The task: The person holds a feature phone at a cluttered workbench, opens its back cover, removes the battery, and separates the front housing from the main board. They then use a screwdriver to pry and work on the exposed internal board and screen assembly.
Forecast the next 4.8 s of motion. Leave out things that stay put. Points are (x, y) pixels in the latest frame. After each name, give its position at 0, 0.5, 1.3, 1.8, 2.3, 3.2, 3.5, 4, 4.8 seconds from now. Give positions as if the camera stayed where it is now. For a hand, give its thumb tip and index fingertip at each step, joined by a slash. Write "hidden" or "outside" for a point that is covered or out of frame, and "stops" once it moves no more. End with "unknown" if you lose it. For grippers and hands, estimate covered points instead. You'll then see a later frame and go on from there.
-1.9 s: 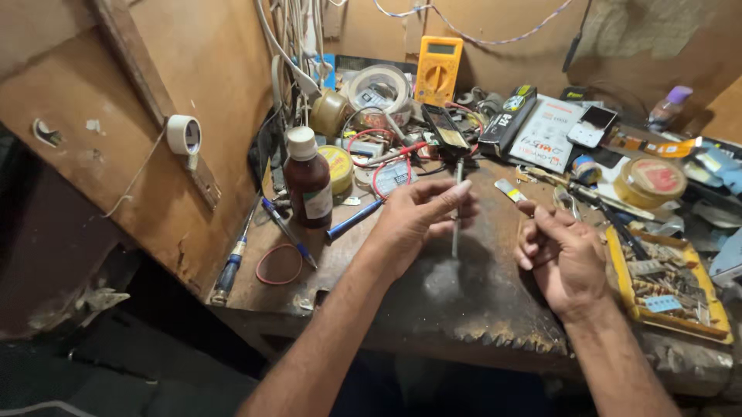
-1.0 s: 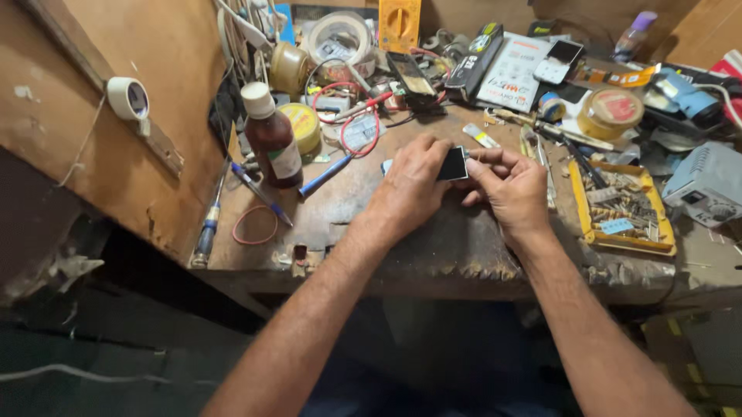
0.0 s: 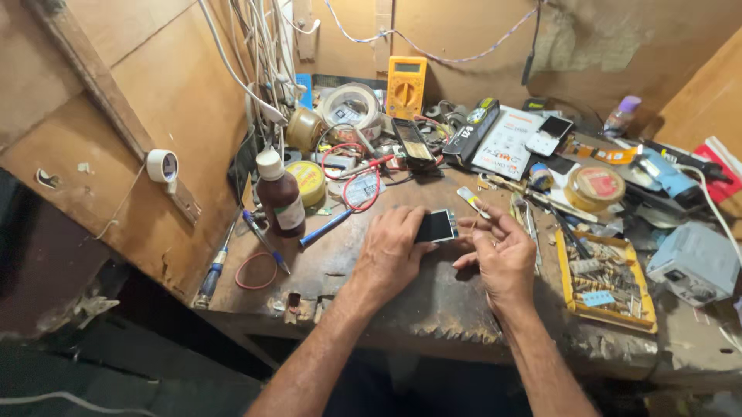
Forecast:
feature phone circuit board with screen: (422, 228) (419, 222) (414, 205) (415, 203) (420, 202) (446, 224) (443, 225) (431, 213) (429, 212)
thin wooden stick: (473, 229) (465, 220) (450, 218) (439, 216) (450, 205) (477, 203) (457, 226) hidden hidden
left hand: (429, 247)/(423, 211) (428, 240)/(423, 204) (426, 222)/(410, 178) (426, 220)/(414, 180) (431, 221)/(414, 179) (431, 242)/(454, 201) (427, 237)/(443, 199) (430, 229)/(426, 188) (430, 231)/(423, 191)
right hand: (473, 229)/(477, 201) (455, 229)/(475, 188) (445, 242)/(444, 247) (450, 233)/(444, 243) (461, 212)/(466, 229) (475, 189)/(469, 203) (452, 203)/(457, 213) (447, 231)/(448, 227) (451, 226)/(454, 221)

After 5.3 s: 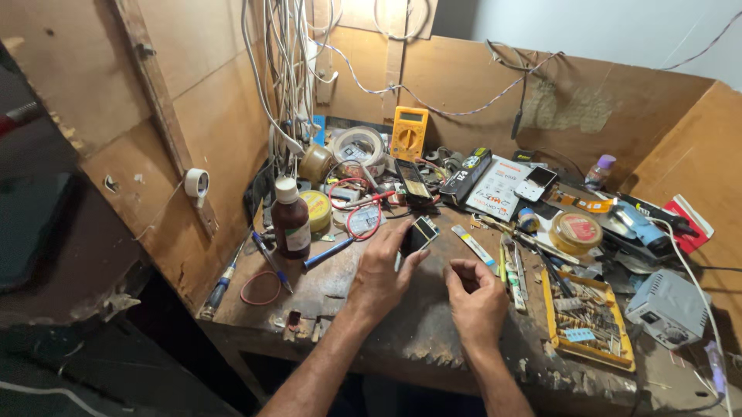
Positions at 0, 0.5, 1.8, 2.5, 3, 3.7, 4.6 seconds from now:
feature phone circuit board with screen: (415, 237) (385, 246) (426, 264) (430, 258) (430, 263) (439, 262) (427, 260)
flat blade with white, yellow and blue wrap: (474, 246) (474, 246) (430, 249) hidden hidden (503, 256) hidden
small metal shield cover with label: hidden (389, 237) (428, 249) (431, 245) (436, 240) (474, 253) (472, 239)
left hand: (420, 253)/(410, 222) (362, 220)/(398, 231) (426, 281)/(438, 256) (431, 277)/(442, 256) (426, 280)/(442, 252) (432, 270)/(444, 254) (417, 285)/(413, 237)
right hand: (449, 269)/(453, 265) (452, 277)/(454, 276) (438, 273)/(440, 265) (436, 274)/(441, 270) (454, 254)/(456, 244) (495, 255)/(505, 244) (474, 259)/(476, 248)

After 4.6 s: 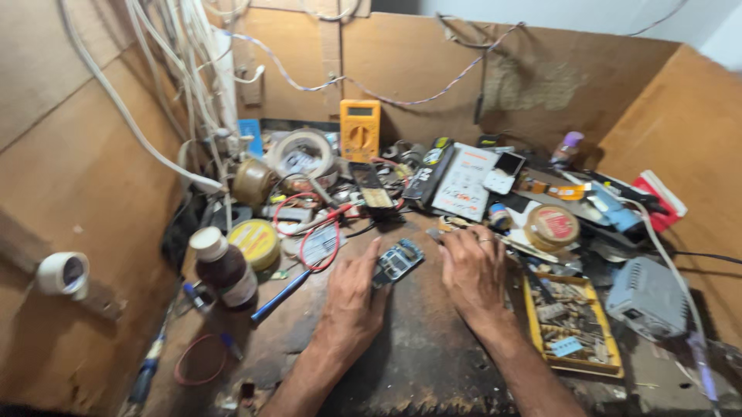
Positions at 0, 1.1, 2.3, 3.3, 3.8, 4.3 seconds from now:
feature phone circuit board with screen: (392, 265) (385, 261) (375, 255) stops
blue-handled screwdriver: (152, 359) (152, 359) hidden (241, 344) (461, 216) (503, 251)
left hand: (385, 289)/(374, 238) (352, 297)/(358, 253) (161, 331)/(159, 324) (258, 339)/(226, 311) (436, 216)/(434, 212) (480, 235)/(503, 219)
right hand: (442, 250)/(442, 238) (419, 262)/(423, 253) (416, 241)/(420, 237) (403, 241)/(411, 238) (506, 230)/(483, 228) (495, 249)/(479, 245)

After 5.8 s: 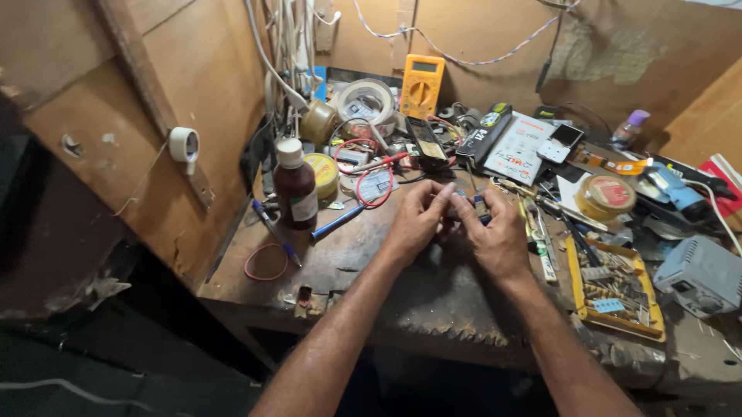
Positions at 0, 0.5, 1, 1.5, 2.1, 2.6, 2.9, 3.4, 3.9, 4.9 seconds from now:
blue-handled screwdriver: (480, 206) (513, 215) (494, 215) (479, 216) (480, 212) (474, 214) (475, 210) (480, 217) (478, 210) (476, 208)
small blue and orange paste jar: (454, 203) (482, 198) (454, 203) (450, 220) (452, 216) (452, 209) (456, 208) (452, 207) (451, 202) (453, 198)
left hand: (451, 188)/(453, 200) (430, 219)/(429, 192) (436, 202)/(439, 185) (446, 210)/(445, 213) (450, 202)/(448, 212) (440, 200)/(442, 213) (446, 203)/(444, 212) (441, 198)/(442, 210) (443, 190)/(441, 202) (442, 191)/(442, 202)
right hand: (456, 201)/(465, 209) (487, 201)/(493, 203) (469, 207)/(469, 202) (457, 212)/(462, 216) (462, 211)/(466, 217) (451, 217)/(462, 199) (454, 214)/(464, 200) (454, 217)/(461, 195) (454, 204)/(465, 192) (454, 214)/(468, 188)

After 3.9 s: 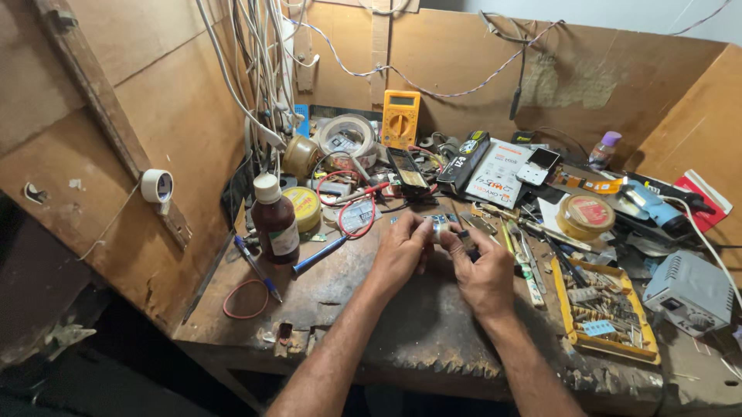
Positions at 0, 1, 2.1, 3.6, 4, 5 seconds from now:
feature phone circuit board with screen: (424, 221) (424, 221) (424, 221) (424, 221) (430, 227) (435, 231)
blue-handled screwdriver: (465, 239) (461, 237) (468, 253) (460, 255) (472, 259) (462, 263)
small blue and orange paste jar: (437, 232) (438, 229) (418, 219) (381, 207) (410, 211) (414, 220)
left hand: (430, 221)/(430, 232) (429, 221)/(431, 232) (402, 205)/(422, 203) (391, 206)/(388, 196) (415, 221)/(410, 205) (426, 220)/(411, 209)
right hand: (441, 234)/(451, 221) (440, 244)/(452, 217) (456, 245)/(454, 222) (450, 254)/(459, 236) (463, 252)/(469, 245) (456, 260)/(457, 249)

